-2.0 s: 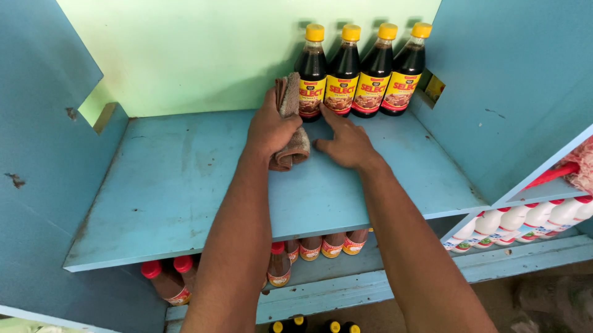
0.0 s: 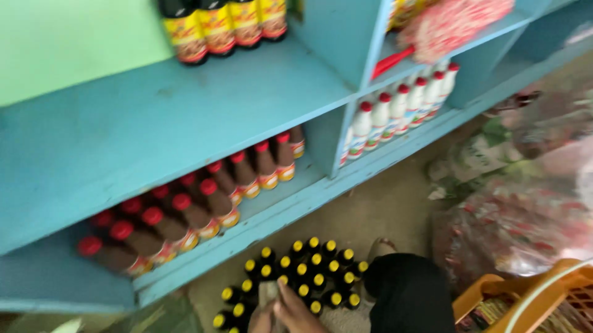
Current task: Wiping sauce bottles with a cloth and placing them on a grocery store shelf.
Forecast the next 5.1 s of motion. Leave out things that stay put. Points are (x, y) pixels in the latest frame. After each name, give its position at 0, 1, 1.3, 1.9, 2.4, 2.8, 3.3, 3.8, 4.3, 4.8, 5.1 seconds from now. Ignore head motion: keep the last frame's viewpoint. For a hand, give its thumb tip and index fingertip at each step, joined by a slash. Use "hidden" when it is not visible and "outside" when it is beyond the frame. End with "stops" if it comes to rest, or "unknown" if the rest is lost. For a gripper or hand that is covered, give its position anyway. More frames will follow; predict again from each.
brownish-gray cloth: hidden outside outside outside (271, 318) (246, 311) (279, 320) (265, 310) (263, 306) (269, 306) (244, 325)
dark sauce bottle with yellow cap: hidden (287, 328) outside (271, 328) (299, 307) (292, 304) (299, 310) (293, 312) stops
right hand: (278, 310)/(280, 287) outside/(285, 331) outside (272, 331)/(262, 293) (290, 322)/(288, 275) (286, 320)/(281, 290) (289, 327)/(280, 300) (289, 331)/(277, 302) (288, 332)/(277, 302) outside/(278, 303) (286, 314)/(291, 272)

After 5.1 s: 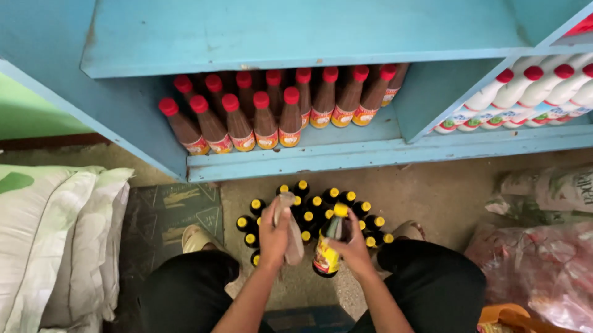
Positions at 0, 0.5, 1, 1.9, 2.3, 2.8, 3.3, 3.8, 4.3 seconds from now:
brownish-gray cloth: (291, 231) (315, 228) (294, 255) (299, 245) (305, 250) (310, 238) (309, 228) (314, 228) (318, 228)
dark sauce bottle with yellow cap: (331, 244) (330, 265) (323, 257) (327, 254) (324, 250) (328, 249) stops
left hand: (288, 213)/(282, 202) (324, 238)/(326, 225) (306, 221)/(310, 225) (301, 224)/(299, 212) (303, 229)/(303, 218) (310, 237)/(308, 219) (310, 237)/(309, 219) (318, 238)/(317, 220) (320, 244)/(321, 224)
right hand: (327, 243)/(345, 211) (319, 259)/(323, 231) (318, 270)/(323, 242) (317, 260)/(327, 234) (326, 242)/(325, 228) (333, 239)/(328, 228) stops

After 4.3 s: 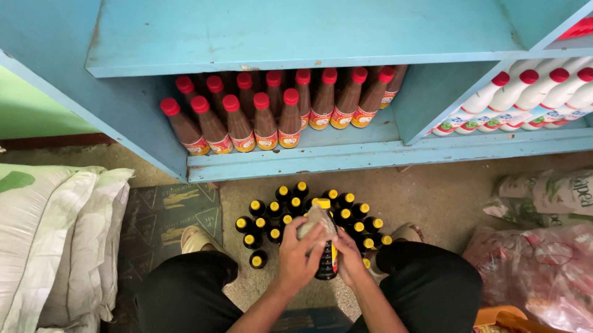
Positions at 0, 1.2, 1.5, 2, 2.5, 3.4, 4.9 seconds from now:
brownish-gray cloth: (317, 226) (322, 227) (321, 230) (324, 229) (333, 238) (317, 227) (327, 233)
dark sauce bottle with yellow cap: (327, 248) (333, 250) (333, 251) (337, 251) (341, 230) (334, 236) (346, 231)
left hand: (319, 242)/(320, 222) (324, 244)/(324, 224) (322, 243)/(323, 225) (321, 241)/(321, 223) (333, 253)/(341, 248) (322, 242)/(323, 227) (329, 248)/(335, 235)
right hand: (333, 238)/(327, 225) (345, 230)/(328, 232) (345, 231)/(327, 234) (349, 230)/(333, 236) (353, 228)/(336, 222) (339, 235)/(342, 217) (360, 229)/(347, 218)

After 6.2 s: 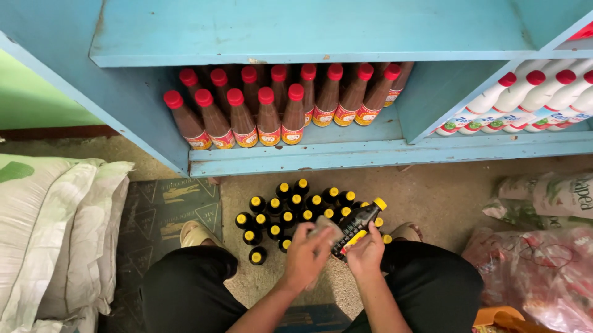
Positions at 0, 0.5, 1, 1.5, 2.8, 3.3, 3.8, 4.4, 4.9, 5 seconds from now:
brownish-gray cloth: (325, 236) (318, 254) (338, 239) (325, 245) (317, 255) (325, 266) (335, 242) (342, 243) (335, 241) (325, 245)
left hand: (328, 246)/(332, 231) (324, 237)/(325, 219) (339, 255)/(349, 247) (331, 242)/(331, 226) (314, 230)/(317, 221) (332, 243)/(335, 230) (338, 254)/(341, 239) (343, 258)/(350, 248) (338, 253)/(343, 239) (332, 248)/(337, 233)
right hand: (371, 224)/(360, 216) (371, 222)/(352, 218) (372, 222)/(353, 217) (369, 222)/(355, 215) (380, 221)/(357, 215) (384, 224)/(365, 217) (370, 224)/(356, 218) (365, 226)/(362, 218) stops

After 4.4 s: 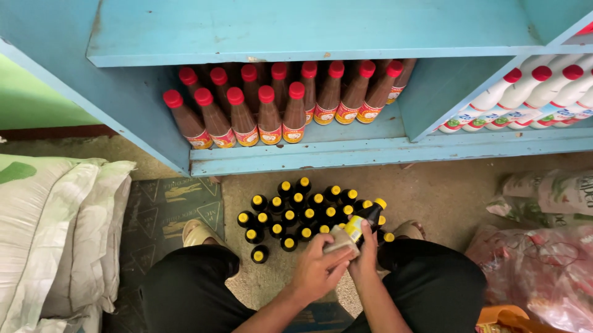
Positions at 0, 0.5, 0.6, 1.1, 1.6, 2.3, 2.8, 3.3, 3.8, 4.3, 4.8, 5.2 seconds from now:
brownish-gray cloth: (341, 242) (333, 240) (324, 245) (338, 241) (334, 239) (325, 242) (335, 239) (337, 233) (314, 250) (312, 246) (328, 229) (319, 258)
dark sauce bottle with yellow cap: (360, 229) (359, 228) (357, 230) (359, 228) (354, 225) (353, 225) (358, 224) (345, 229) (336, 239) (333, 242) (342, 236) (356, 231)
left hand: (342, 258)/(349, 247) (337, 253)/(342, 238) (331, 247)/(336, 232) (339, 258)/(346, 246) (336, 254)/(339, 239) (327, 244)/(326, 227) (337, 256)/(338, 237) (334, 247)/(334, 239) (315, 230)/(313, 216) (313, 228)/(310, 214) (325, 239)/(327, 222) (314, 234)/(311, 225)
right hand: (365, 225)/(362, 216) (363, 224)/(363, 216) (362, 223)/(363, 216) (372, 226)/(356, 216) (371, 220)/(351, 220) (376, 220)/(359, 210) (379, 220)/(350, 213) (362, 222)/(344, 221) (352, 227)/(335, 230) (345, 227)/(331, 229) (349, 227)/(340, 229) (378, 216)/(359, 215)

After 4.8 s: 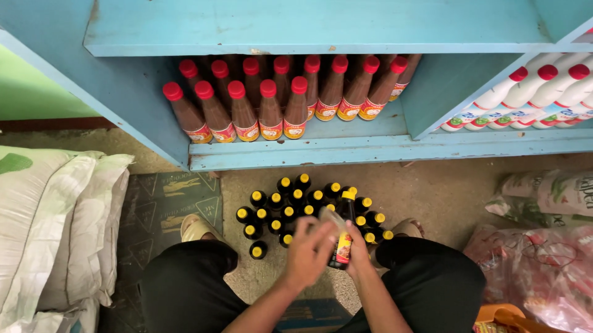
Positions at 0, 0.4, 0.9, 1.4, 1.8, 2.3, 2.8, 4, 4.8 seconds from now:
brownish-gray cloth: (331, 227) (321, 255) (323, 255) (322, 246) (319, 249) (322, 249) (342, 239) (306, 239) (315, 214)
dark sauce bottle with yellow cap: (343, 233) (358, 229) (352, 226) (356, 223) (355, 223) (357, 223) (352, 224) (341, 235) (331, 249)
left hand: (328, 236)/(329, 220) (315, 231)/(313, 222) (321, 237)/(316, 223) (326, 239)/(324, 224) (322, 240)/(319, 223) (325, 239)/(319, 224) (341, 248)/(349, 245) (303, 223)/(303, 209) (313, 224)/(319, 214)
right hand: (350, 224)/(341, 227) (380, 214)/(361, 213) (360, 219)/(355, 219) (369, 217)/(359, 216) (370, 216)/(361, 212) (371, 217)/(360, 210) (359, 223)/(353, 211) (354, 226)/(346, 215) (348, 224)/(328, 220)

